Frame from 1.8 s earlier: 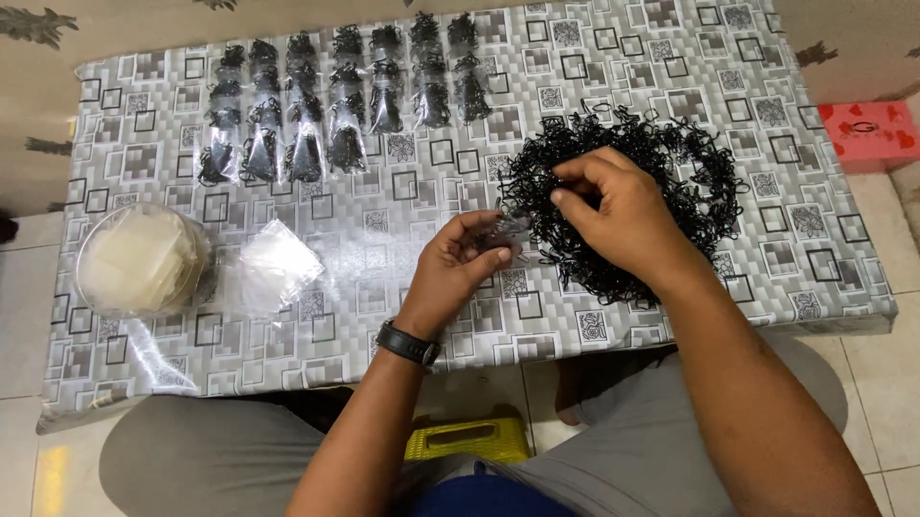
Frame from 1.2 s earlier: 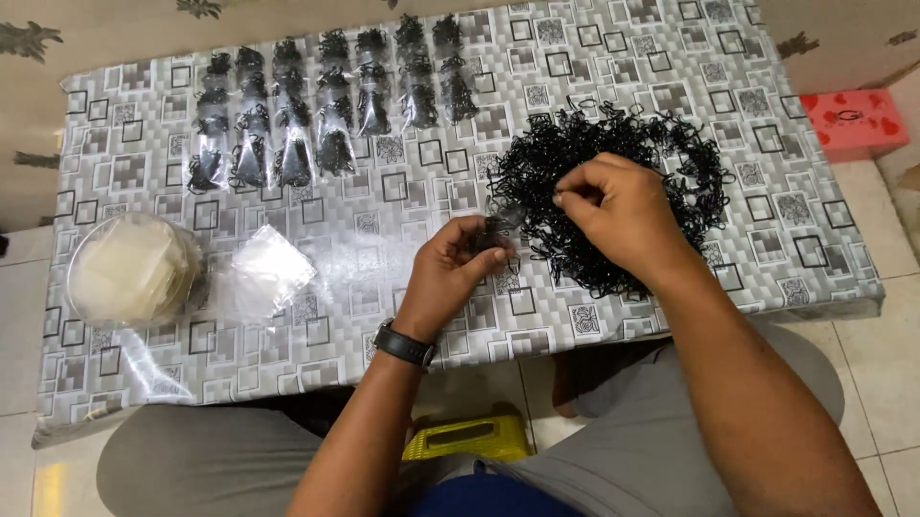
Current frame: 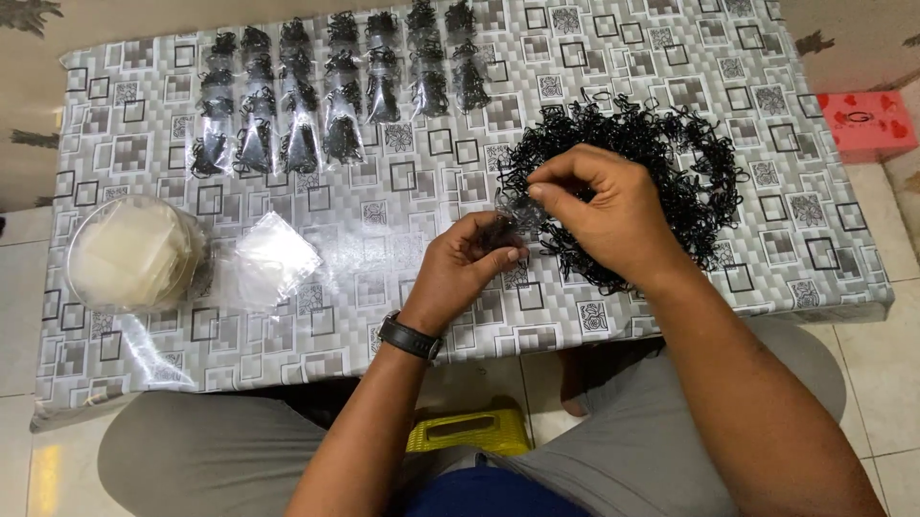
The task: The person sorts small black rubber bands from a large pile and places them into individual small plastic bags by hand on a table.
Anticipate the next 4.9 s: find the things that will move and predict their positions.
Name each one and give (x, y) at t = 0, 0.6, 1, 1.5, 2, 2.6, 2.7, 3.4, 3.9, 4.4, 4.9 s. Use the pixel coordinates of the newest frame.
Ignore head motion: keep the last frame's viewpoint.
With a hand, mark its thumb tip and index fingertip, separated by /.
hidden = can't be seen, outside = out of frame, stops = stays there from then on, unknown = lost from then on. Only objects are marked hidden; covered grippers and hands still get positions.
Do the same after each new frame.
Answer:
small clear plastic bag of black rubber bands: (509, 225) (493, 223) (479, 220) (498, 225) (504, 228) (494, 219) (493, 219) (494, 222) (503, 228) (507, 231) (504, 222)
left hand: (517, 254)/(511, 221) (505, 242)/(495, 207) (488, 233)/(478, 203) (508, 244)/(500, 209) (514, 250)/(508, 213) (497, 234)/(497, 213) (495, 237)/(494, 220) (500, 240)/(493, 219) (510, 250)/(502, 222) (514, 253)/(510, 221) (508, 247)/(502, 214)
right hand: (534, 189)/(530, 181) (546, 197)/(530, 197) (530, 256)/(521, 245) (532, 212)/(525, 202) (533, 184)/(528, 176) (558, 229)/(554, 201) (562, 219)/(557, 208) (585, 231)/(583, 214) (578, 197)/(575, 194) (535, 201)/(531, 205) (536, 191)/(527, 198)

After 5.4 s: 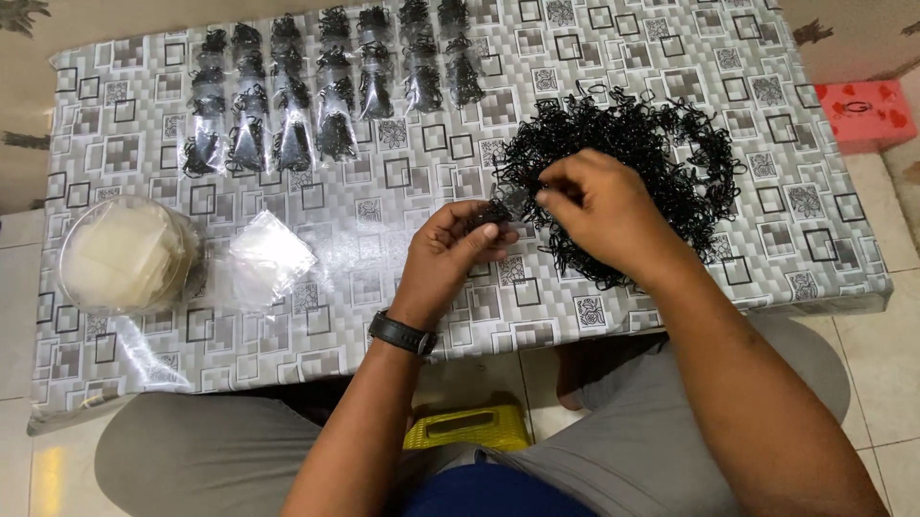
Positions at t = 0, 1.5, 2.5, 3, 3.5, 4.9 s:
small clear plastic bag of black rubber bands: (499, 211) (505, 220) (485, 212) (485, 208) (448, 209) (374, 129)
left hand: (494, 228)/(493, 207) (507, 241)/(502, 215) (468, 214)/(471, 196) (465, 213)/(472, 197) (436, 192)/(441, 185) (451, 203)/(431, 158)
right hand: (550, 201)/(544, 187) (537, 193)/(524, 197) (517, 239)/(518, 237) (524, 201)/(500, 187) (502, 215)/(491, 194) (578, 157)/(576, 146)

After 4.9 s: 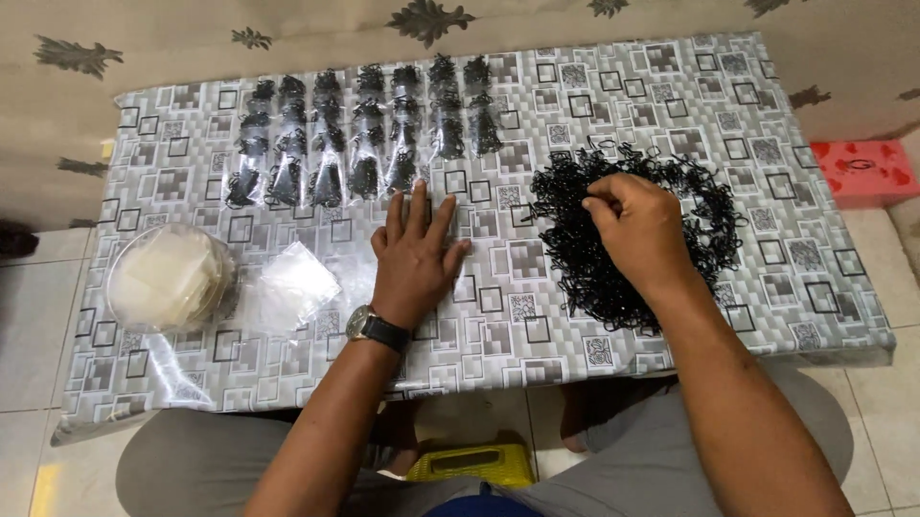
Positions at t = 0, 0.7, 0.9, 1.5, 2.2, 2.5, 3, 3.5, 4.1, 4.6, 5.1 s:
left hand: (467, 241)/(451, 199) (484, 256)/(468, 218) stops
right hand: (587, 204)/(586, 194) (573, 229)/(569, 225) (588, 238)/(572, 228) (629, 246)/(622, 239) (619, 215)/(614, 202) (678, 202)/(667, 178) (650, 251)/(665, 222) (657, 234)/(651, 215) (683, 227)/(672, 219) (612, 212)/(631, 170) (657, 191)/(650, 185)

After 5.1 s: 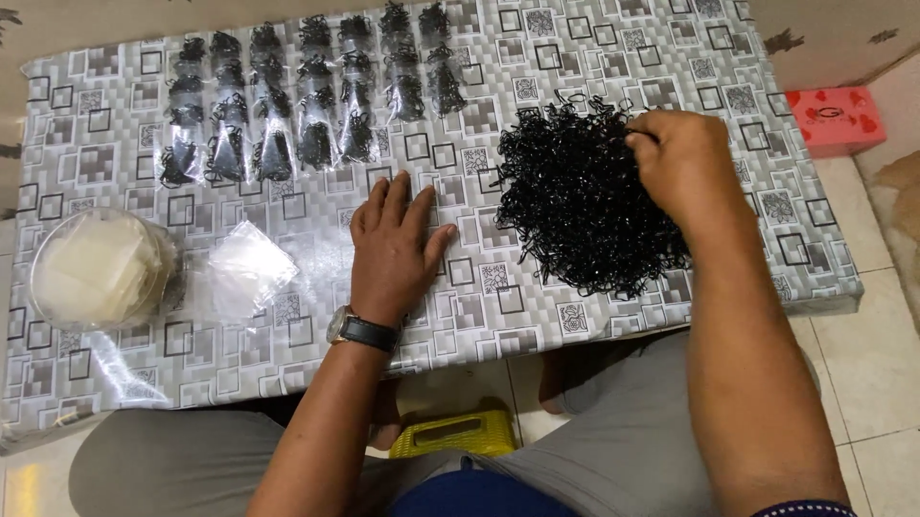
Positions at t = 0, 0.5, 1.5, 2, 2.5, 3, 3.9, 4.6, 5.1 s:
right hand: (631, 146)/(624, 140) (679, 141)/(698, 116) (727, 137)/(717, 155) (660, 121)/(657, 110) (623, 49)/(633, 34) (593, 175)/(588, 154) (530, 190)/(532, 150) (607, 189)/(610, 157) (573, 167)/(568, 163)

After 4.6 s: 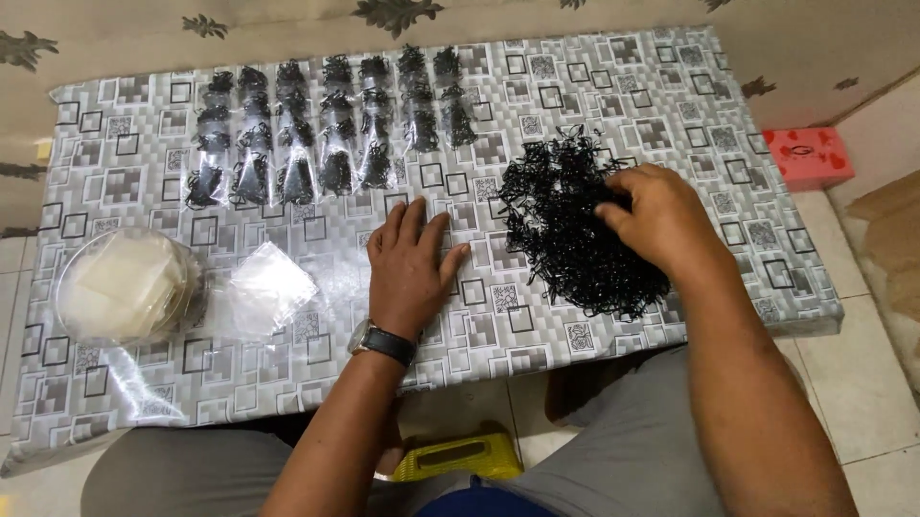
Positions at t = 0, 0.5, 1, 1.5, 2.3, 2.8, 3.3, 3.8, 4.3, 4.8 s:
right hand: (608, 215)/(610, 187) (575, 194)/(571, 191) (611, 184)/(604, 169) (631, 220)/(623, 211) (623, 212)/(620, 193) (621, 187)/(621, 171) (622, 197)/(612, 181) (630, 290)/(650, 248) (644, 237)/(635, 221) (621, 309)/(614, 310)

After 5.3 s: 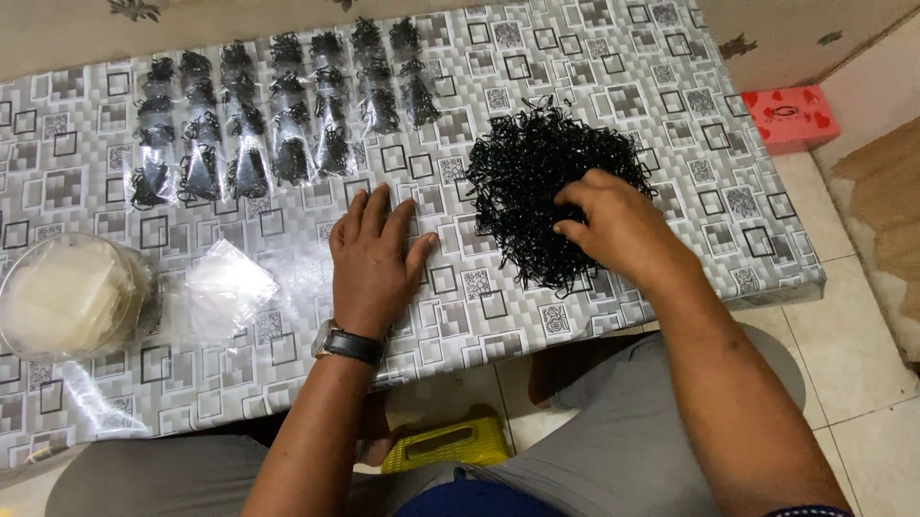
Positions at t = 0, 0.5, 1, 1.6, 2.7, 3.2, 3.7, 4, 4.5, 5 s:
right hand: (565, 233)/(559, 208) (636, 206)/(617, 183) (543, 183)/(534, 164) (637, 173)/(626, 154) (568, 200)/(564, 180) (602, 158)/(597, 145) (591, 202)/(587, 186) (606, 169)/(594, 155) (567, 185)/(559, 162) (603, 171)/(598, 169)

